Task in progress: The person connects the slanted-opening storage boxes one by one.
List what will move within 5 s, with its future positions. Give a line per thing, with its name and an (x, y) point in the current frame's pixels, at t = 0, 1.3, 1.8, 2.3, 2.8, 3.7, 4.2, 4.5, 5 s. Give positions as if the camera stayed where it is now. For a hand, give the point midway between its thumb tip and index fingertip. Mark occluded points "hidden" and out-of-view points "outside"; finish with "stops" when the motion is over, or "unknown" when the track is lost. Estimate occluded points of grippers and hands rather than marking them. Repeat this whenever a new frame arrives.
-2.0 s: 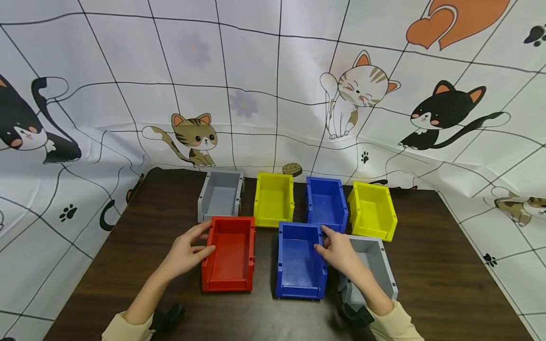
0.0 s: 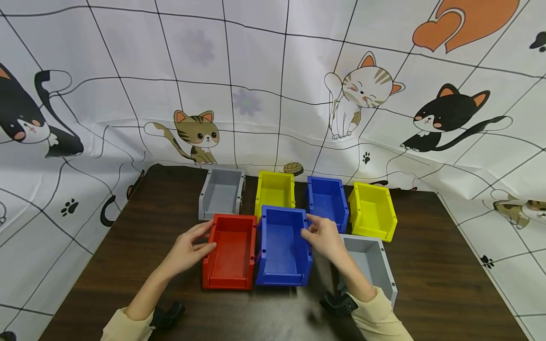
right hand: (300, 222) (299, 222) (299, 222) (295, 217) (295, 222) (259, 222) (248, 232) unknown

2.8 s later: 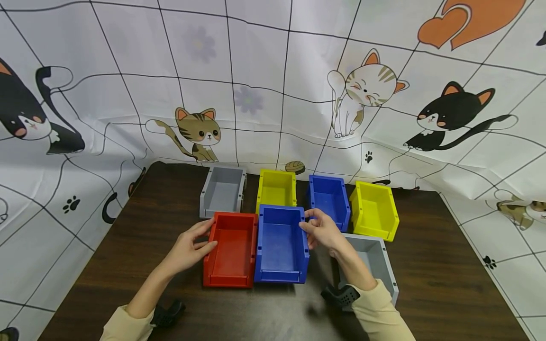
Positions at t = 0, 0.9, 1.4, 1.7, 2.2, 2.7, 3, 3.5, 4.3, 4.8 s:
right hand: (296, 221) (261, 221) (249, 230) unknown

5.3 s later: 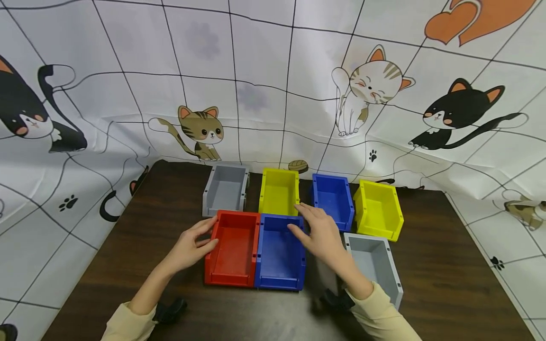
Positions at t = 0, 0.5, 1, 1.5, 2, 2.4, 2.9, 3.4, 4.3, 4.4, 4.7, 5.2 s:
gray storage box: (372, 273) (372, 273) (372, 273) (372, 273) (372, 273) (371, 274) (370, 273) (361, 263) (338, 246) stops
right hand: (287, 215) (326, 215) (354, 223) (374, 237) (383, 249) (382, 253) (383, 253) (374, 243) (352, 225) (351, 224) (349, 225) (348, 227)

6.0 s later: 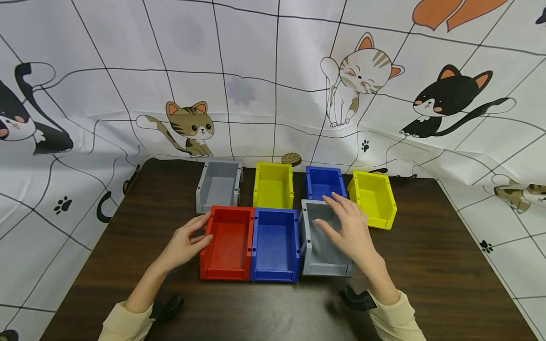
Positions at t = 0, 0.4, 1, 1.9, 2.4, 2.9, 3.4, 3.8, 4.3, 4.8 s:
right hand: (316, 210) (296, 218) (295, 219) (292, 223) (292, 223) (291, 225) (290, 228) (289, 229) (297, 223) (338, 202)

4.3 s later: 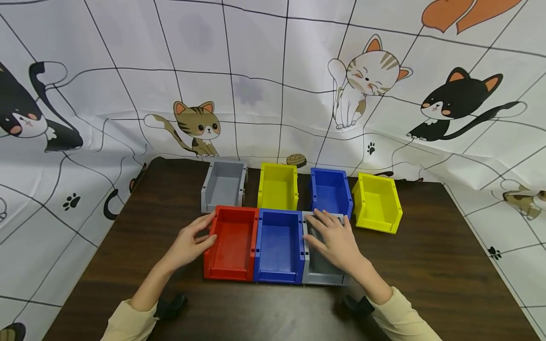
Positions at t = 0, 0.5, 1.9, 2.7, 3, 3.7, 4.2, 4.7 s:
yellow storage box: (377, 203) (377, 203) (377, 203) (379, 205) (387, 211) (394, 229) (387, 241) (381, 242)
right hand: (301, 225) (343, 203) (390, 192) (394, 195) (401, 199) (411, 214) (403, 224) (397, 225)

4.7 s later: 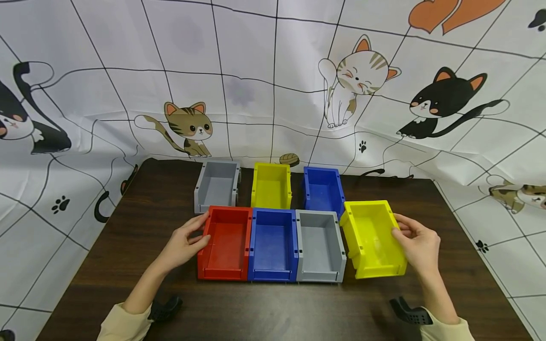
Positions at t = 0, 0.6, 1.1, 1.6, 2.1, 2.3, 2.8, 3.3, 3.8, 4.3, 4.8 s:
yellow storage box: (374, 239) (372, 238) (368, 242) (366, 243) (366, 244) stops
right hand: (388, 221) (386, 221) (381, 224) (379, 226) (340, 227) (336, 229) (331, 232) (342, 215) (348, 185) (339, 175) (332, 176)

